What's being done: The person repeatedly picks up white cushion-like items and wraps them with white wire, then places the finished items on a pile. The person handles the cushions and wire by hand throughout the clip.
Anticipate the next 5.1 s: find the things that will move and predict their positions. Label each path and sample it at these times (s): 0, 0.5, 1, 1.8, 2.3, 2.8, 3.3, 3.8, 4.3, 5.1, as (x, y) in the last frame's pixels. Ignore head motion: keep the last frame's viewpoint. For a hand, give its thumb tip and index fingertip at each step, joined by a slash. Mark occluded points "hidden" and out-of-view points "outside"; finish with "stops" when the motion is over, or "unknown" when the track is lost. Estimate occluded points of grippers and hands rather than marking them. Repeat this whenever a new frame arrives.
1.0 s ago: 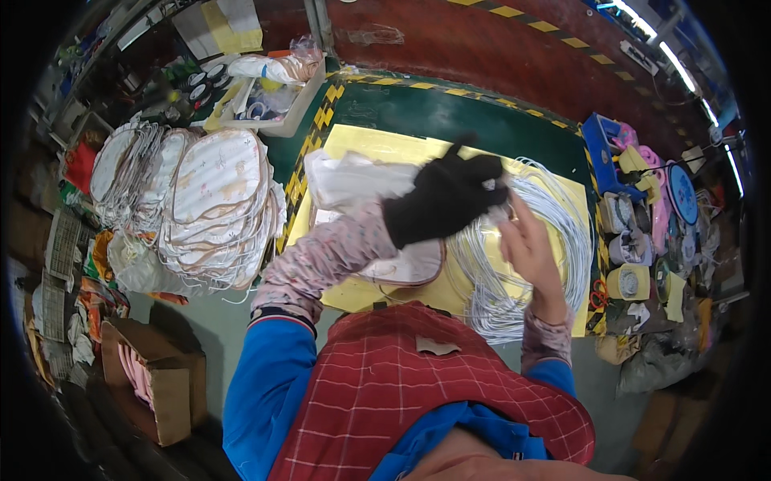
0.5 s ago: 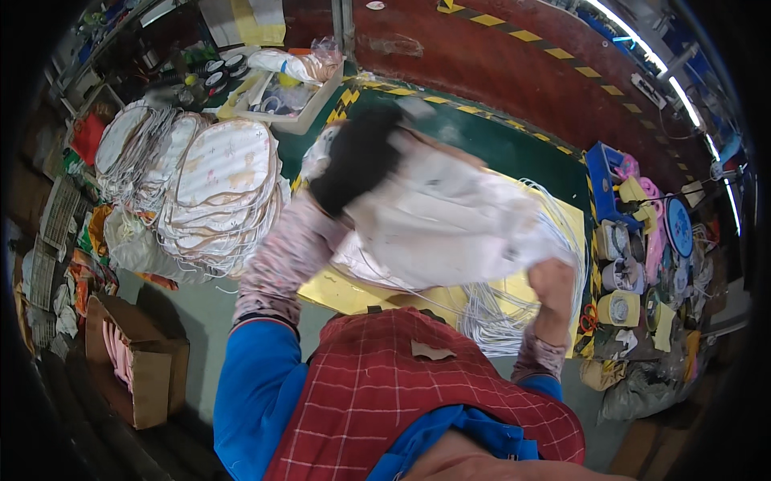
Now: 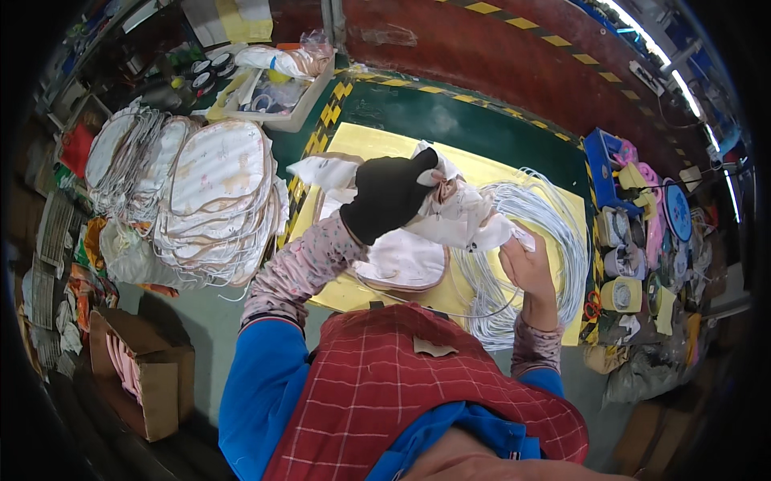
white printed fabric cover with brown trim: (446, 210) (415, 172) (216, 110) (228, 163) stops
white printed fabric cover with brown trim: (398, 256) (398, 256) (398, 256) (398, 256) (398, 256) (393, 213) (404, 226) (389, 200) (453, 218) (464, 211)
bent white wire: (520, 265) (507, 209) (561, 259) (599, 301) (608, 204) (568, 216) (568, 241) (571, 237) (548, 259) (529, 258)
left hand: (419, 176)/(419, 162) (302, 170)/(309, 163) (222, 173)/(207, 166) (477, 299)/(489, 287) (456, 317)/(471, 311) (426, 270)/(435, 264) (433, 160)/(432, 155) (393, 135)/(396, 130) (425, 153)/(430, 141) (427, 184)/(436, 145)
right hand: (515, 249)/(505, 242) (512, 193)/(493, 208) (567, 302)/(568, 304) (595, 305)/(594, 306) (606, 245)/(591, 226) (575, 226)/(571, 219) (579, 259)/(575, 246) (582, 273)/(573, 251) (531, 234)/(518, 210) (518, 238)/(510, 234)

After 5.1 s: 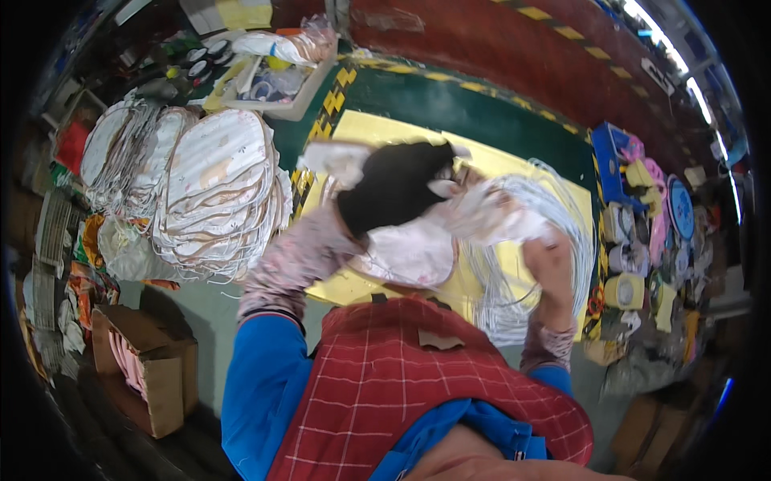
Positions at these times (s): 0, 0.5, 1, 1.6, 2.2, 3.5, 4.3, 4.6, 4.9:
white printed fabric cover with brown trim: (476, 210) (419, 140) (216, 125) (235, 166) stops
white printed fabric cover with brown trim: (407, 253) (407, 253) (407, 253) (407, 253) (401, 211) (391, 199) (492, 211) (476, 219) (397, 223)
bent white wire: (542, 259) (524, 220) hidden hidden hidden hidden hidden hidden hidden
bent white wire: hidden hidden hidden (614, 277) (589, 230) (538, 220) (574, 261) (575, 265) (520, 189)
left hand: (439, 184)/(449, 143) (302, 155)/(304, 147) (236, 185)/(221, 179) (461, 288)/(474, 265) (424, 278)/(431, 276) (521, 199)/(519, 195) (463, 170)/(464, 145) (422, 176)/(426, 146) (300, 246)/(307, 222)
right hand: (531, 238)/(523, 235) (547, 197)/(521, 212) (563, 294)/(562, 292) (613, 298)/(604, 288) (596, 249)/(590, 237) (542, 238)/(530, 209) (556, 244)/(551, 242) (564, 236)/(550, 233) (504, 169)/(492, 188)

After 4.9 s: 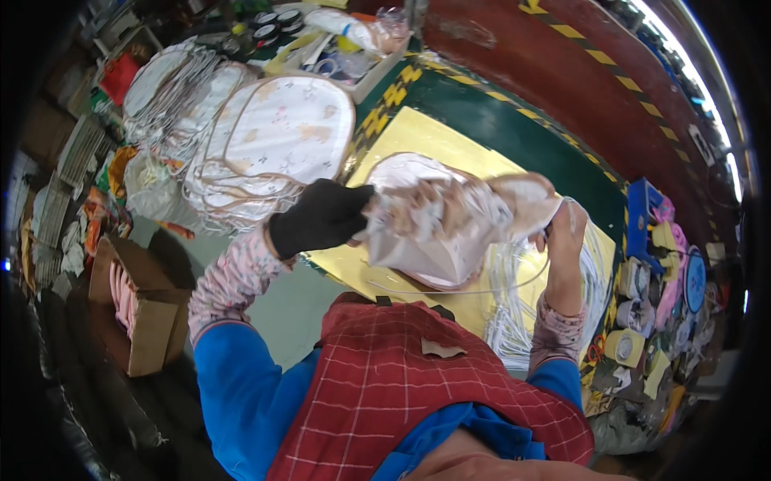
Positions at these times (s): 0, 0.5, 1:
white printed fabric cover with brown trim: (452, 222) (166, 128) (259, 145)
left hand: (350, 220)/(364, 199) (168, 185)/(166, 176) (285, 184)/(281, 173)
right hand: (557, 200)/(540, 215) (351, 151)/(356, 151) (311, 193)/(311, 185)

